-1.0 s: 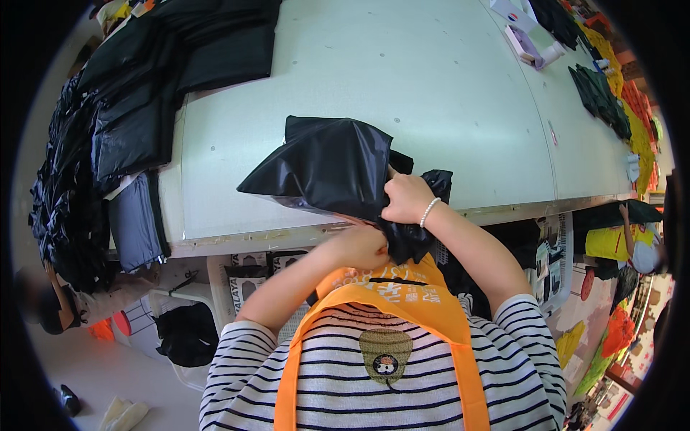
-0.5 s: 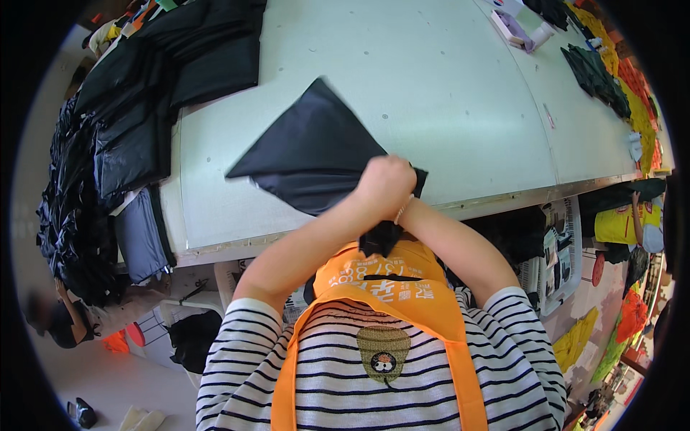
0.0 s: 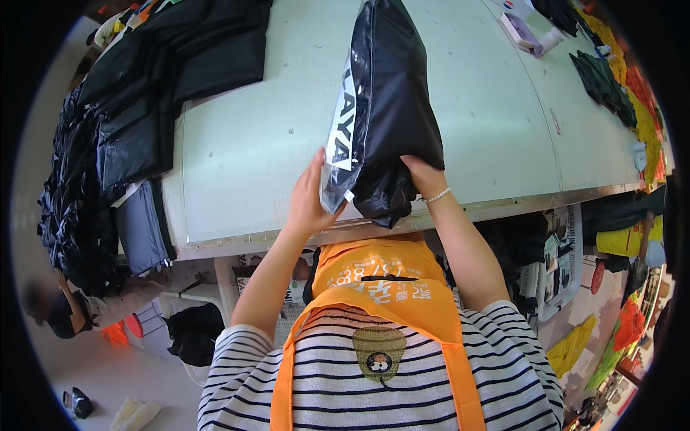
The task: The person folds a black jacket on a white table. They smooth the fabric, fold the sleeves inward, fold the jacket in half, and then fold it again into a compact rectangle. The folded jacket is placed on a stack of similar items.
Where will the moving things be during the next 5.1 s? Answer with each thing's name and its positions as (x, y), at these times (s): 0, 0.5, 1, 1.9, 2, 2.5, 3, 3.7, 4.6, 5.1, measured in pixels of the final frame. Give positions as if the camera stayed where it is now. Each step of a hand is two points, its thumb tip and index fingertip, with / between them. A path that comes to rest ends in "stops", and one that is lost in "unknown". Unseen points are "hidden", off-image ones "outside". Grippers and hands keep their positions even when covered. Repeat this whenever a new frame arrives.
black plastic packaging bag: (386, 97) (384, 98) (339, 107) (354, 107) (354, 114) (353, 111) (364, 106) (366, 140) (370, 133) (384, 140)
folded black jacket: (384, 194) (384, 180) (325, 156) (375, 128) (369, 124) (388, 128) (404, 129) hidden hidden hidden
left hand: (339, 200)/(320, 155) (337, 203)/(332, 161) (345, 183)/(338, 168) (350, 139)/(379, 95) (340, 114)/(371, 77) (359, 166)/(387, 132) (377, 144)/(399, 118) (395, 194)/(394, 192) (415, 157)/(421, 143) (431, 161)/(439, 147)
right hand: (394, 154)/(399, 131) (384, 124)/(406, 101) (326, 150)/(344, 136) (370, 168)/(360, 160) (368, 169)/(363, 167) (377, 177)/(373, 177) (383, 160)/(387, 159) (431, 185)/(445, 180) (408, 208)/(408, 208) (431, 194)/(432, 194)

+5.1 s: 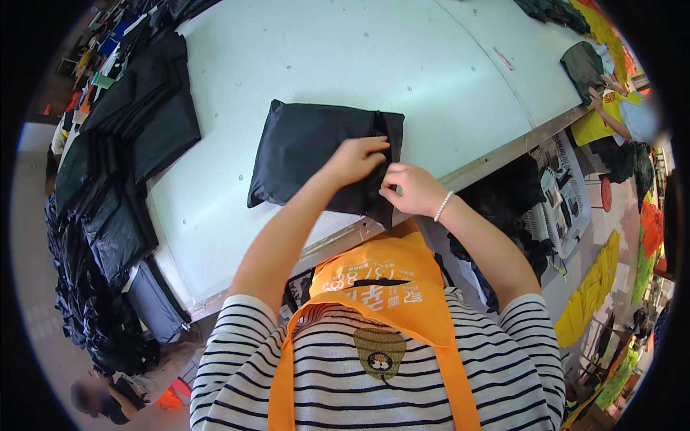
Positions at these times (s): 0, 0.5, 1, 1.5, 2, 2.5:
black plastic packaging bag: (321, 156) (324, 161) (331, 174) (322, 174) (333, 176) (328, 169)
left hand: (376, 156)/(381, 138) (374, 153)/(379, 135) (366, 143)/(356, 130) (348, 144)/(334, 115) (341, 116)/(335, 123) (339, 113)/(331, 121)
right hand: (387, 190)/(387, 190) (395, 133)/(395, 132) (362, 125)/(364, 127) (355, 139)/(357, 139) (347, 112)/(348, 113) (386, 176)/(391, 174)

